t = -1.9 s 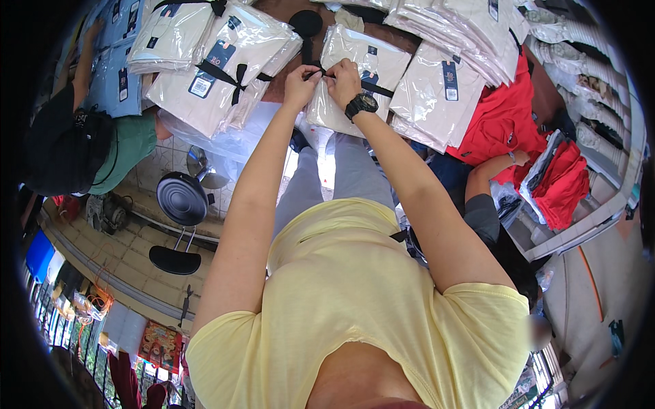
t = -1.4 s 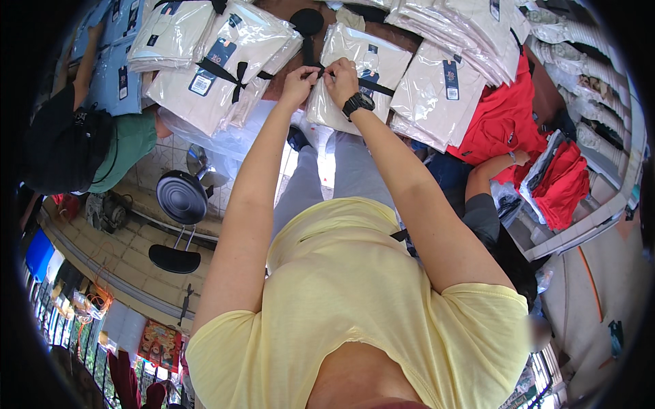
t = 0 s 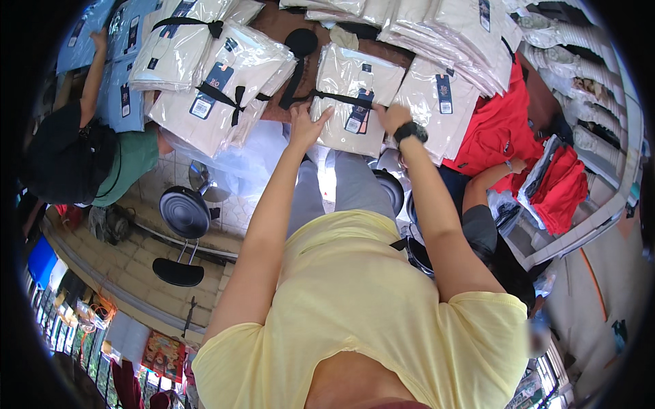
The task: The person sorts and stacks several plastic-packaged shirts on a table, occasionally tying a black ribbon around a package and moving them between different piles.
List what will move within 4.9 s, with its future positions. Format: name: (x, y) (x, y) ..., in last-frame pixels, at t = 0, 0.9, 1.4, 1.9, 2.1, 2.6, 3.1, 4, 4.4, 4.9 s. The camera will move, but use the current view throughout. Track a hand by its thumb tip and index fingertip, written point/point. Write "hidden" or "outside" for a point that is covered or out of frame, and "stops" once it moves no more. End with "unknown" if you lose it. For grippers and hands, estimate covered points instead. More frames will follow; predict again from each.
ribbon-tied bundle of packaged cream shirts: (354, 100) (323, 113) (319, 106) (345, 97) (355, 89) (358, 84) (359, 83) (352, 84) (350, 86) (353, 79)
black ribbon: (330, 96) (316, 107) (312, 96) (336, 88) (346, 80) (347, 78) (349, 80) (343, 79) (343, 80) (352, 76)
left hand: (334, 114)/(310, 107) (284, 139)/(296, 137) (274, 133)/(295, 129) (316, 121)/(324, 121) (335, 109)/(335, 109) (326, 131)/(311, 103) (338, 130)/(316, 102) (339, 110)/(333, 115) (349, 117)/(329, 120) (364, 117)/(342, 110)
right hand: (374, 104)/(389, 112) (371, 113)/(378, 114) (365, 113)/(374, 99) (408, 123)/(427, 108) (405, 119)/(421, 106) (374, 135)/(385, 101) (368, 136)/(389, 98) (334, 41)/(331, 26) (327, 45)/(337, 26) (336, 34)/(357, 23)

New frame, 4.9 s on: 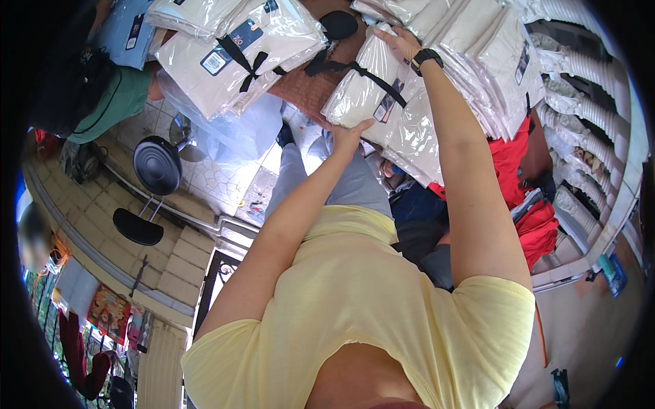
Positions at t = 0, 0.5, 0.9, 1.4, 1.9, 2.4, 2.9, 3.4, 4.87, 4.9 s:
ribbon-tied bundle of packaged cream shirts: (372, 82) (360, 75) (363, 74) (360, 72) (362, 73) (370, 90) stops
black ribbon: (372, 78) (360, 65) (367, 63) (365, 61) (369, 61) (361, 85) (339, 77) (338, 76) (353, 82) (353, 82)
small thread snips: hidden hidden hidden hidden hidden (426, 144) (365, 82) (333, 87) (326, 79) (327, 79)
plastic-packaged cream shirt: (416, 135) (430, 118) (429, 121) (432, 121) (426, 118) stops
left hand: (371, 122)/(350, 108) (324, 84)/(337, 83) (322, 78)/(339, 79) (318, 76)/(336, 78) (320, 76)/(337, 79) (347, 120)/(348, 127) (327, 67)/(321, 72) (319, 66)/(318, 67) (324, 69)/(317, 72) (323, 70)/(317, 71)
right hand: (373, 32)/(394, 28) (398, 119)/(404, 107) (379, 104)/(386, 99) (379, 117)/(387, 109) (374, 103)/(373, 106) (417, 140)/(421, 148) (352, 84)/(353, 81) (338, 81)/(320, 96) (328, 62)/(323, 80) (328, 62)/(323, 80)

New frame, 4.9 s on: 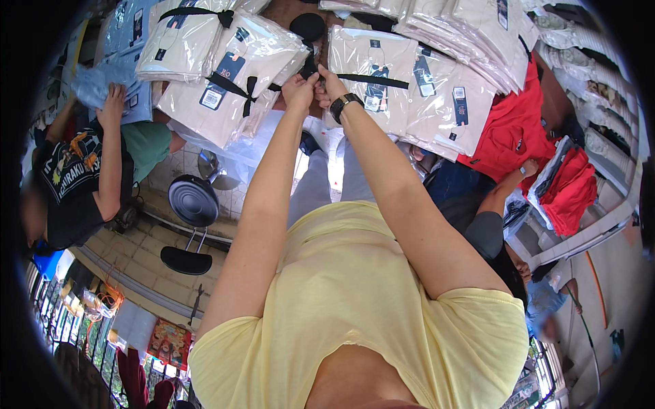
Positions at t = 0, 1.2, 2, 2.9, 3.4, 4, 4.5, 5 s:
ribbon-tied bundle of packaged cream shirts: (372, 80) (372, 80) (372, 80) (335, 119) (287, 158) (378, 206) (380, 199) (383, 202)
black ribbon: (348, 77) (347, 78) (359, 79) (330, 117) (284, 163) (378, 204) (375, 200) hidden
small thread snips: (320, 82) (319, 83) (323, 97) (347, 74) (358, 64) stops
left hand: (318, 73)/(312, 77) (316, 75)/(311, 76) (301, 82)/(293, 85) (315, 144)/(309, 126) (260, 184)/(263, 159) (365, 213)/(365, 194) (344, 201)/(342, 183) (286, 164)/(284, 155)
right hand: (319, 65)/(321, 83) (318, 65)/(321, 85) (329, 73)/(324, 99) (396, 93)/(396, 106) (378, 96)/(374, 91) (386, 213)/(389, 210) (378, 210)/(401, 212) (374, 169)/(400, 162)

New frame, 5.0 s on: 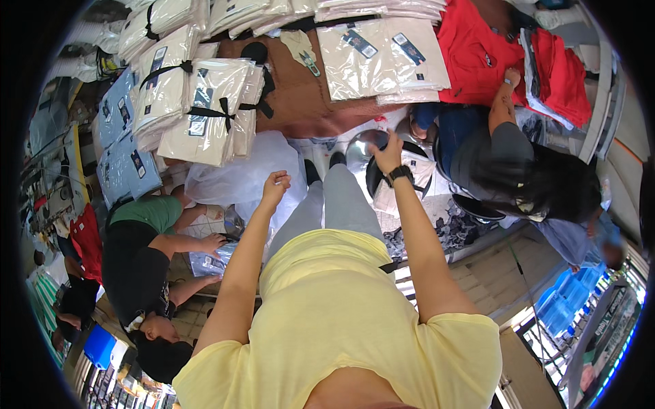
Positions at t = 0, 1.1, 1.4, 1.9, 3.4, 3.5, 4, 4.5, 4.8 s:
small thread snips: (310, 64) (310, 64) (310, 64) (297, 66) (278, 35) stops
plastic-packaged cream shirt: (357, 59) (357, 68) (355, 69) (353, 72) (337, 61) (337, 62) (320, 36) (252, 0) outside
stack of packaged cream shirts: (418, 58) (418, 58) (418, 58) (418, 58) (407, 64) (407, 64) (401, 67) (375, 69) (363, 73)
left hand: (290, 179)/(287, 174) (333, 99)/(327, 96) (331, 101)/(323, 96) (305, 81)/(303, 74) (316, 93)/(301, 84) (314, 95)/(300, 85) (307, 71)/(297, 59) (229, 22)/(215, 25) (242, 25)/(225, 20)
right hand: (370, 146)/(390, 129) (378, 95)/(386, 91) (377, 96)/(385, 92) (377, 100)/(384, 98) (424, 74)/(439, 74) (426, 74)/(441, 74) (419, 79)/(431, 78) (394, 87)/(400, 78) (386, 85)/(392, 78)

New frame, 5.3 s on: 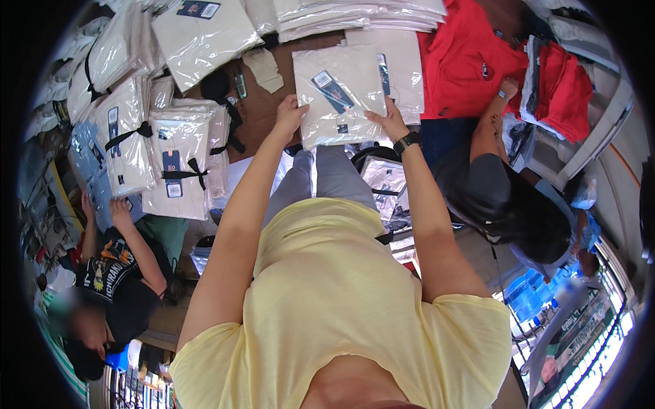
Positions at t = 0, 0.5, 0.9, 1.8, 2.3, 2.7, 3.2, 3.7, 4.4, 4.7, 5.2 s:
stack of packaged cream shirts: (341, 95) (380, 79) (362, 91) (344, 87) (340, 101) (333, 100) (339, 100) (351, 95) (341, 94) (335, 101) (327, 98)
left hand: (309, 104)/(306, 97) (370, 86)/(338, 81) (351, 105)/(342, 94) (323, 104)/(307, 78) (325, 111)/(311, 107) (310, 118)/(300, 125) (314, 84)/(282, 78) (321, 111)/(296, 87) (325, 121)/(307, 108) (334, 134)/(326, 130) (325, 133)/(324, 134)
right hand: (367, 113)/(376, 94) (398, 84)/(418, 80) (377, 101)/(380, 92) (369, 98)/(373, 78) (344, 79)/(347, 59) (369, 101)/(404, 93) (358, 109)/(363, 105) (373, 115)/(381, 97) (377, 85)/(371, 65) (342, 79)/(340, 55) (351, 96)/(392, 78)

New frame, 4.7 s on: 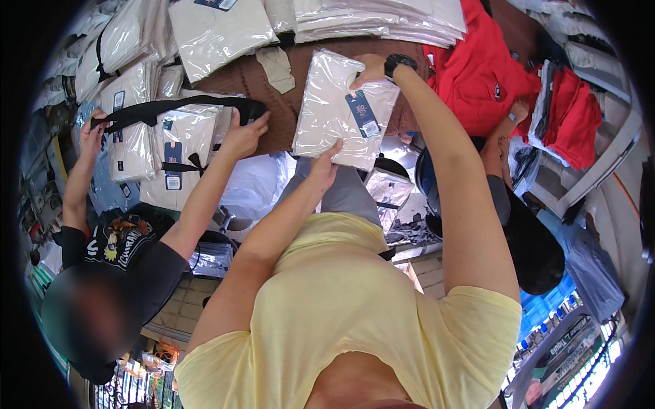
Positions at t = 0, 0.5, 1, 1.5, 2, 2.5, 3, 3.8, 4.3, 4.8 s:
stack of packaged cream shirts: (345, 109) (336, 105) stops
left hand: (340, 142)/(333, 137) (332, 140)/(330, 141) (317, 125)/(288, 121) (320, 126)/(292, 117) (315, 135)/(291, 120) (302, 127)/(280, 114) (292, 141)/(280, 126) (318, 102)/(290, 95) (220, 51)/(224, 55) (232, 60)/(231, 56)
right hand: (355, 88)/(354, 63) (362, 105)/(405, 91) (355, 112)/(364, 109) (356, 98)/(375, 94) (377, 101)/(402, 88) (360, 108)/(391, 89) (367, 107)/(394, 98) (366, 98)/(391, 89) (357, 81)/(375, 60) (300, 28)/(300, 38)

